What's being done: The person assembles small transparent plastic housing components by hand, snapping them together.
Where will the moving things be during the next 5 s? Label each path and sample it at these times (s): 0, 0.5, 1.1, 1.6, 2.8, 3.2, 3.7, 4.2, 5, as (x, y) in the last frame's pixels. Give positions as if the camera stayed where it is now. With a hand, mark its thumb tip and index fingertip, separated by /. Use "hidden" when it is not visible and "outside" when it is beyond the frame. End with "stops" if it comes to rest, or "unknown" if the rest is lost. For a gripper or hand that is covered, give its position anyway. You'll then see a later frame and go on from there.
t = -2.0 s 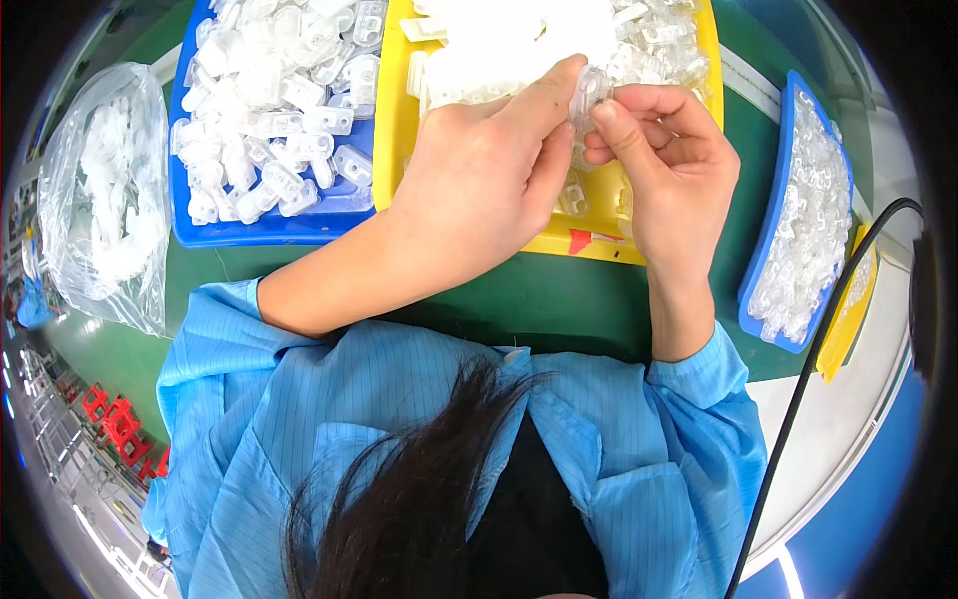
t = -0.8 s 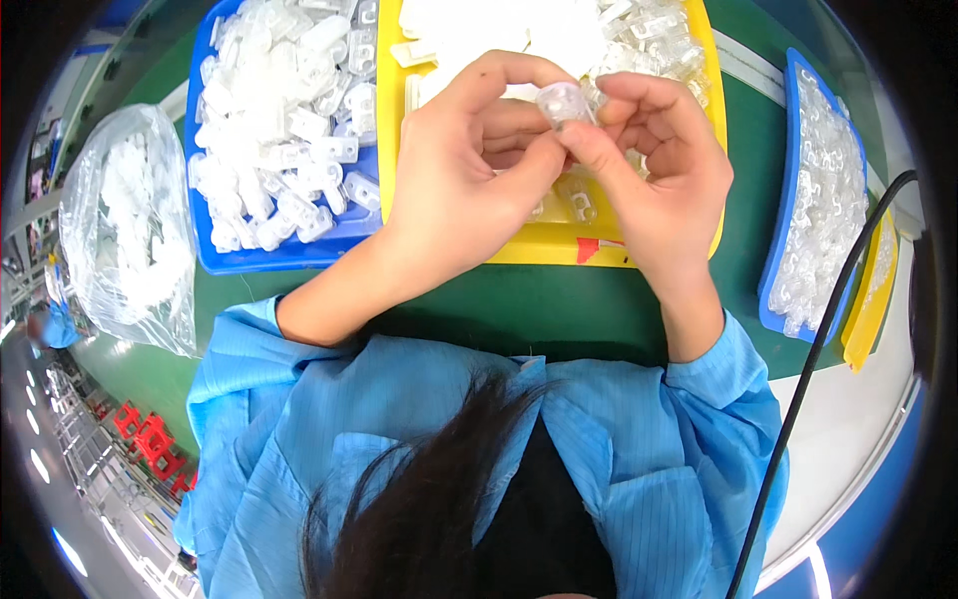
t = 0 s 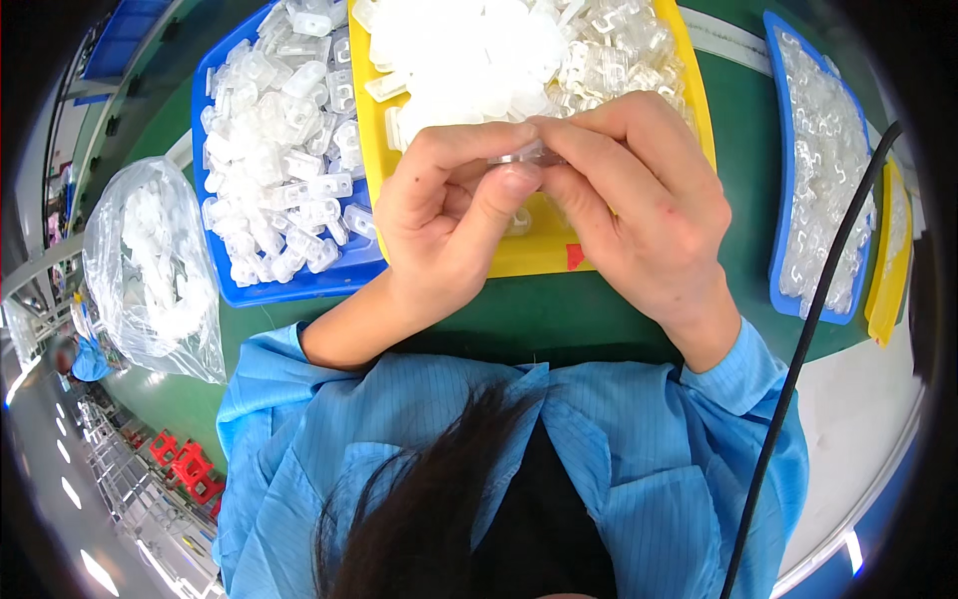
translucent plastic housing assembly: (522, 153) (523, 145) (521, 146) (518, 150) (523, 159) (536, 129) (547, 125) hidden hidden
clear plastic housing base: hidden hidden hidden hidden hidden hidden hidden (532, 175) (567, 159)
left hand: (514, 182)/(512, 136) (509, 170)/(528, 117) (509, 174)/(523, 121) (514, 180)/(527, 123) (490, 159)/(527, 131) (515, 134)/(544, 91) (539, 145)/(557, 88) (320, 129)/(310, 78) (506, 120)/(489, 105)
right hand: (551, 165)/(554, 132) (563, 161)/(578, 124) (552, 172)/(565, 140) (554, 173)/(558, 138) (545, 179)/(575, 144) (560, 164)/(579, 145) (545, 174)/(557, 171) (584, 200)/(550, 185) (578, 165)/(571, 139)

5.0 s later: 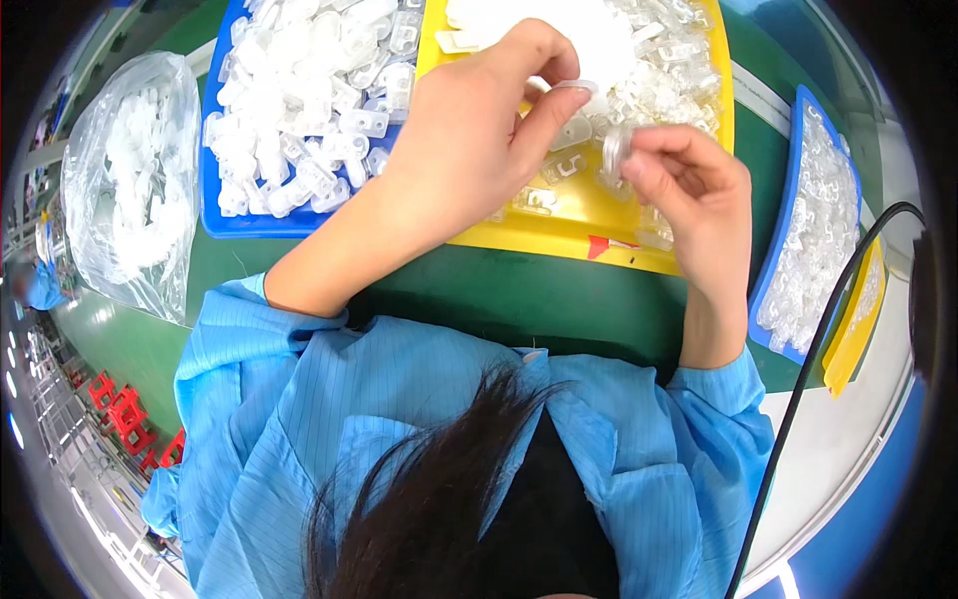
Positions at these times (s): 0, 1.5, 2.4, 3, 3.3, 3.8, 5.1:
clear plastic housing base: (615, 157) (611, 114) (621, 117) (612, 141) stops
frosted plastic housing cover: (575, 87) (604, 112) (617, 114) (610, 136) (610, 148) (610, 145) (611, 140)
left hand: (576, 105)/(563, 88) (585, 150)/(596, 92) (587, 147)/(608, 94) (587, 155)/(602, 120) (604, 174)/(618, 136) (611, 173)/(620, 132) (606, 181)/(622, 128)
right hand: (625, 165)/(622, 141) (613, 123)/(622, 117) (607, 135)/(614, 117) (620, 166)/(636, 153) (630, 177)/(647, 159) (633, 183)/(646, 160) (640, 175)/(657, 147)

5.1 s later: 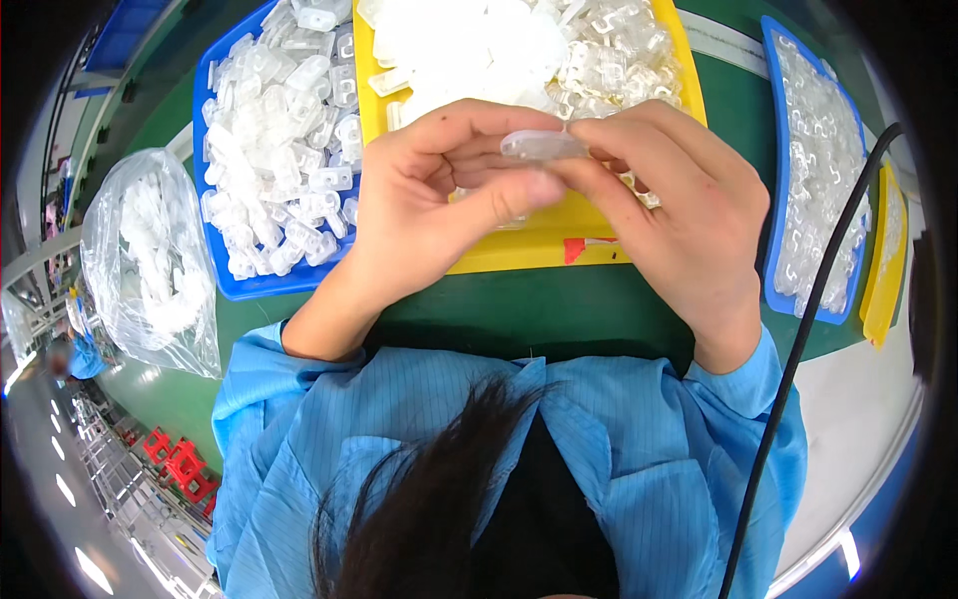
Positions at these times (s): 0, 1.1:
clear plastic housing base: (545, 148) (531, 163)
frosted plastic housing cover: (542, 142) (528, 160)
left hand: (543, 187)/(552, 126) (535, 177)/(547, 151)
right hand: (586, 168)/(592, 135) (565, 177)/(579, 153)

